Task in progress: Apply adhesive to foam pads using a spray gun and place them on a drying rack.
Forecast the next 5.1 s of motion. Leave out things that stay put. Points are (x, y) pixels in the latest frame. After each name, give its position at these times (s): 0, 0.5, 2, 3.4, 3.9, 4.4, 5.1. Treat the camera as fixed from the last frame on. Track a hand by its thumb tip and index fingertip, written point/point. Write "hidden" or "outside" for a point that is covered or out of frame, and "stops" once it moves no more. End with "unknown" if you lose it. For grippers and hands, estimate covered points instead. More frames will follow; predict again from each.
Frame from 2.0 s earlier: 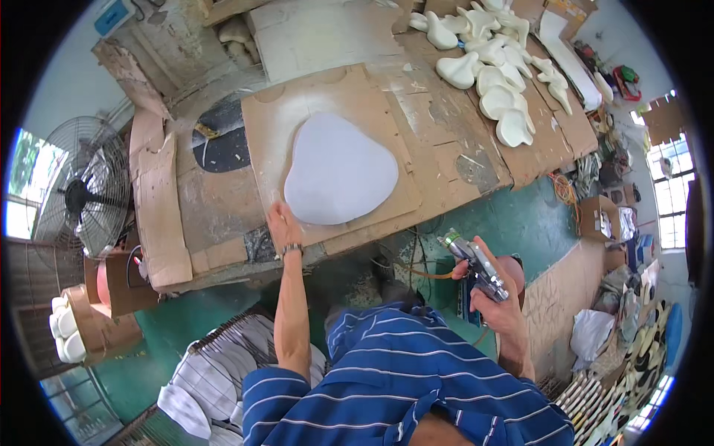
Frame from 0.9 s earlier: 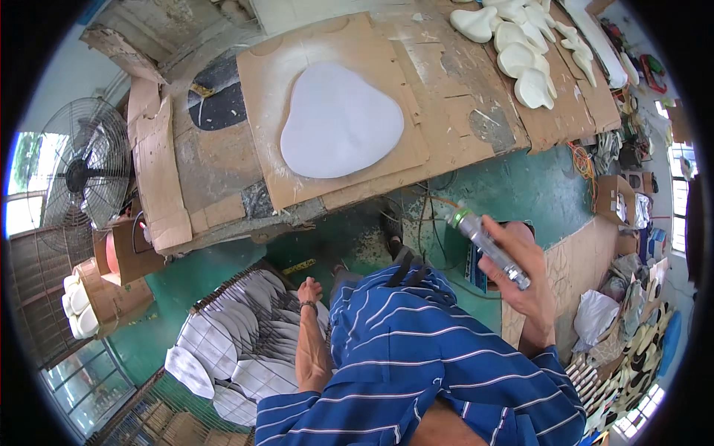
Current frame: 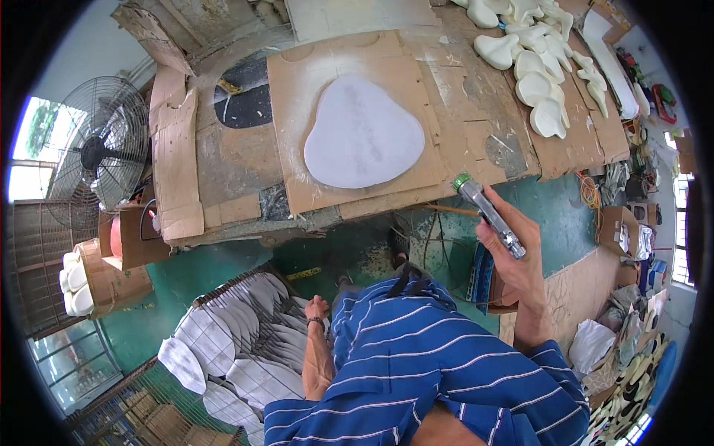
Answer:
metal spray gun: (489, 215) (496, 228) (509, 272) (482, 256) (359, 287) (337, 314) (441, 292)
white saddle-shaped pad: (360, 135) (360, 135) (360, 135) (239, 260) (216, 430) (230, 425) (231, 411)
left hand: (317, 294)/(321, 296) (320, 287)/(322, 290) (321, 191)/(314, 188) (233, 278)/(206, 243) (228, 433)/(214, 428) (249, 427)/(247, 420) (329, 318)/(330, 316)
right hand: (479, 231)/(486, 191) (485, 241)/(494, 200) (502, 291)/(510, 254) (472, 274)/(467, 238) (371, 302)/(351, 277) (345, 324)/(323, 302) (436, 306)/(439, 272)

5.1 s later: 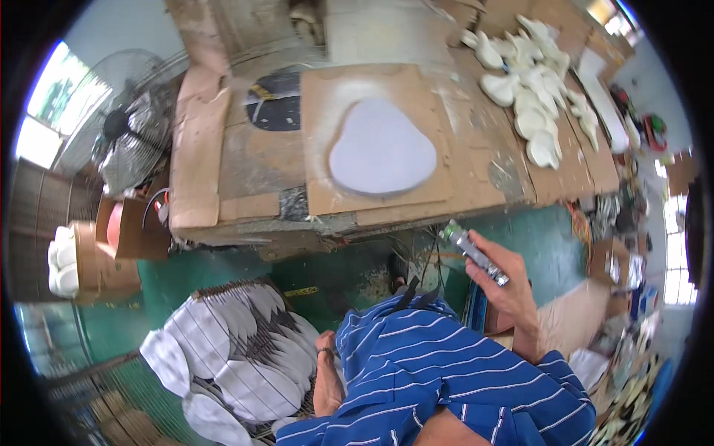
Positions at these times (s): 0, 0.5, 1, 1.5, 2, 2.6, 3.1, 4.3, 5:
metal spray gun: (474, 253) (493, 241) (504, 232) (487, 252) (492, 206) (505, 219) (514, 228) (514, 243) (528, 255)
left hand: (331, 330)/(331, 329) (311, 311)/(311, 309) (322, 321)/(321, 319) (319, 309)/(319, 308) (322, 321)/(322, 319) (319, 303)/(319, 301) (326, 312)/(324, 310) (325, 204)/(321, 200) (333, 186)/(324, 180)
right hand: (470, 269)/(472, 234) (488, 259)/(495, 221) (497, 251)/(501, 215) (486, 269)/(481, 228) (485, 217)/(489, 186) (497, 231)/(504, 197) (507, 244)/(513, 209) (511, 255)/(514, 221) (520, 265)/(527, 238)

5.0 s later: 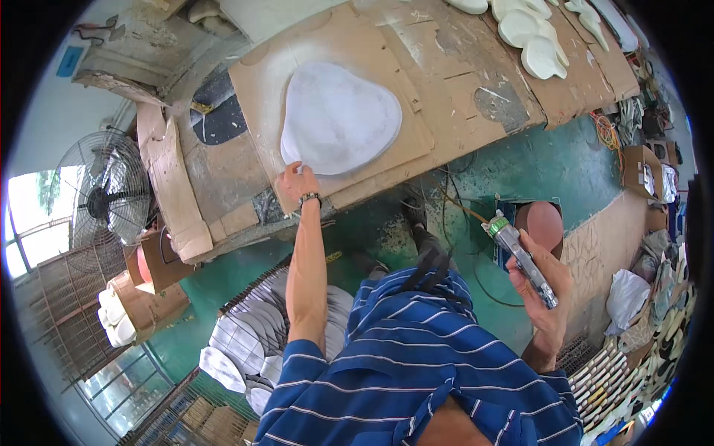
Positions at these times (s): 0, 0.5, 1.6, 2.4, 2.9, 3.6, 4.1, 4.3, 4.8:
metal spray gun: (521, 260) (484, 251) (308, 333) (310, 340) (421, 272) (482, 221) (519, 226) (487, 255) (463, 187)
white saddle-shaped pad: (338, 118) (308, 60) (298, 444) (310, 442) hidden hidden hidden hidden hidden
left hand: (306, 169)/(295, 165) (256, 90)/(255, 68) outside (308, 394)/(308, 394) (350, 303)/(346, 296) (338, 287)/(336, 282) (347, 298)/(348, 294) (345, 293)/(344, 288) (343, 289)/(342, 284)
right hand: (510, 274)/(521, 233) (474, 265)/(476, 223) (316, 339)/(296, 326) (318, 348)/(300, 333) (423, 291)/(408, 254) (478, 241)/(477, 192) (512, 245)/(513, 199) (485, 270)/(476, 223) (458, 205)/(454, 157)

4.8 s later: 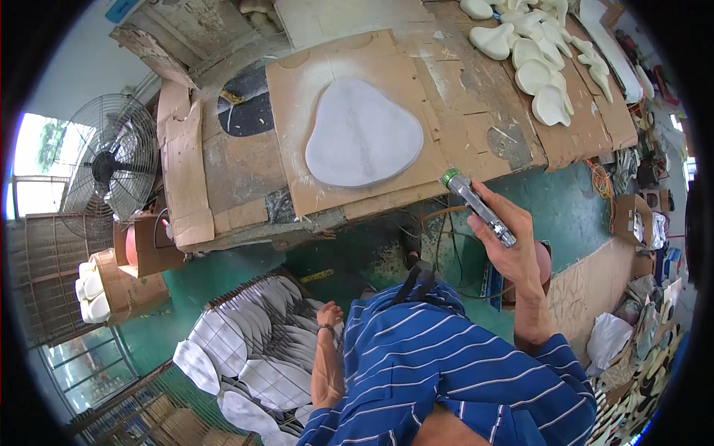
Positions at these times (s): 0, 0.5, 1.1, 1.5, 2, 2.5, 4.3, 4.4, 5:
metal spray gun: (479, 207) (493, 230) (505, 259) (515, 238) (527, 248) (528, 263) (463, 186) (459, 186) (420, 238)
white saddle-shaped pad: (361, 134) (361, 134) (361, 134) (361, 134) (361, 134) (361, 134) (353, 55) (344, 47) (255, 411)
left hand: (335, 305)/(334, 300) (339, 305)/(337, 301) (343, 307)/(341, 302) (341, 299)/(340, 294) (344, 297)/(343, 292) (338, 264)/(339, 258) (296, 80)/(294, 52) (284, 76)/(281, 44) (287, 419)/(249, 406)
right hand: (472, 222)/(475, 182) (488, 242)/(491, 203) (501, 275)/(497, 233) (507, 257)/(512, 217) (519, 267)/(522, 224) (525, 277)/(529, 235) (463, 199)/(457, 170) (459, 196)/(452, 170) (430, 247)/(407, 238)

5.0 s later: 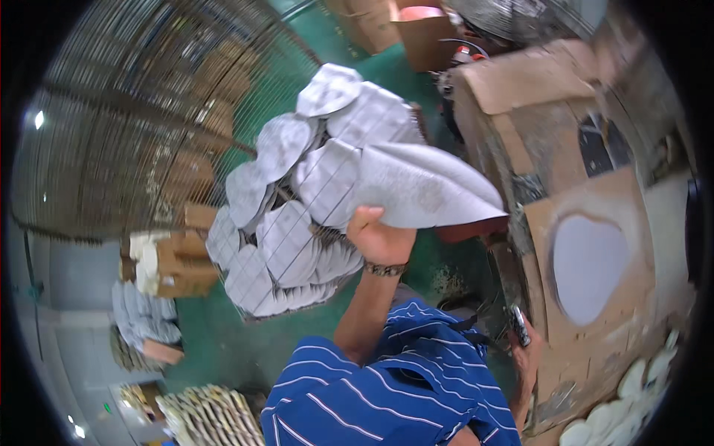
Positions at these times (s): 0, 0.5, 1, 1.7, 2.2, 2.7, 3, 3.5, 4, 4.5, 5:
metal spray gun: (520, 326) (422, 260) (358, 231) (289, 227) (355, 228) (371, 237) (374, 237) (379, 242) (375, 250) (385, 257) (441, 297)
white saddle-shaped pad: (426, 187) (218, 237) (186, 235) (233, 224) (208, 231) (182, 239) (215, 240) stops
left hand: (373, 214)/(381, 165) (211, 260)/(207, 247) (173, 257)/(168, 249) (226, 243)/(239, 224) (201, 252)/(199, 240) (185, 250)/(183, 245) (230, 245)/(233, 243) (236, 231)/(241, 232) (235, 227)/(240, 230) (245, 232)/(249, 235) (311, 220)/(306, 216)
right hand: (512, 335)/(519, 314) (420, 273)/(420, 253) (356, 239)/(356, 221) (295, 231)/(287, 214) (355, 238)/(354, 220) (370, 246)/(372, 230) (371, 249)/(375, 232) (377, 254)/(381, 237) (371, 260)/(378, 244) (382, 268)/(386, 251) (433, 308)/(443, 287)

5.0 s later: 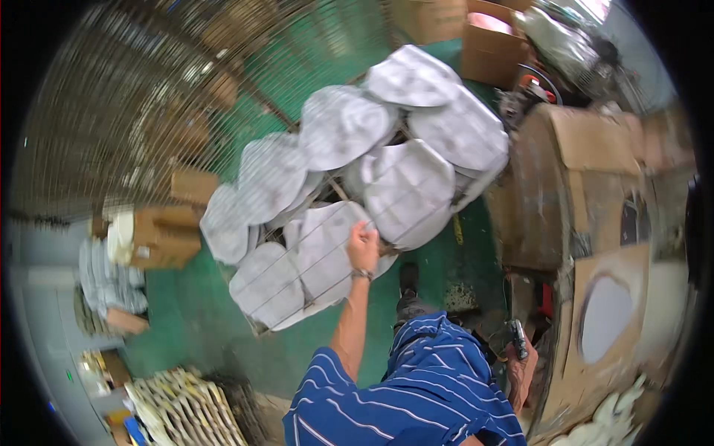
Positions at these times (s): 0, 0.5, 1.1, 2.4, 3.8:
metal spray gun: (518, 339) (572, 414) (584, 423) (589, 414) (575, 429)
left hand: (372, 230)/(364, 223) (429, 288)/(429, 290) (494, 258)/(490, 255) (469, 258)/(466, 257) (487, 264)/(484, 265)
right hand: (511, 349)/(519, 329) (565, 414)/(580, 409) (578, 423)/(592, 421) (587, 410)/(596, 411) (570, 427)/(585, 424)

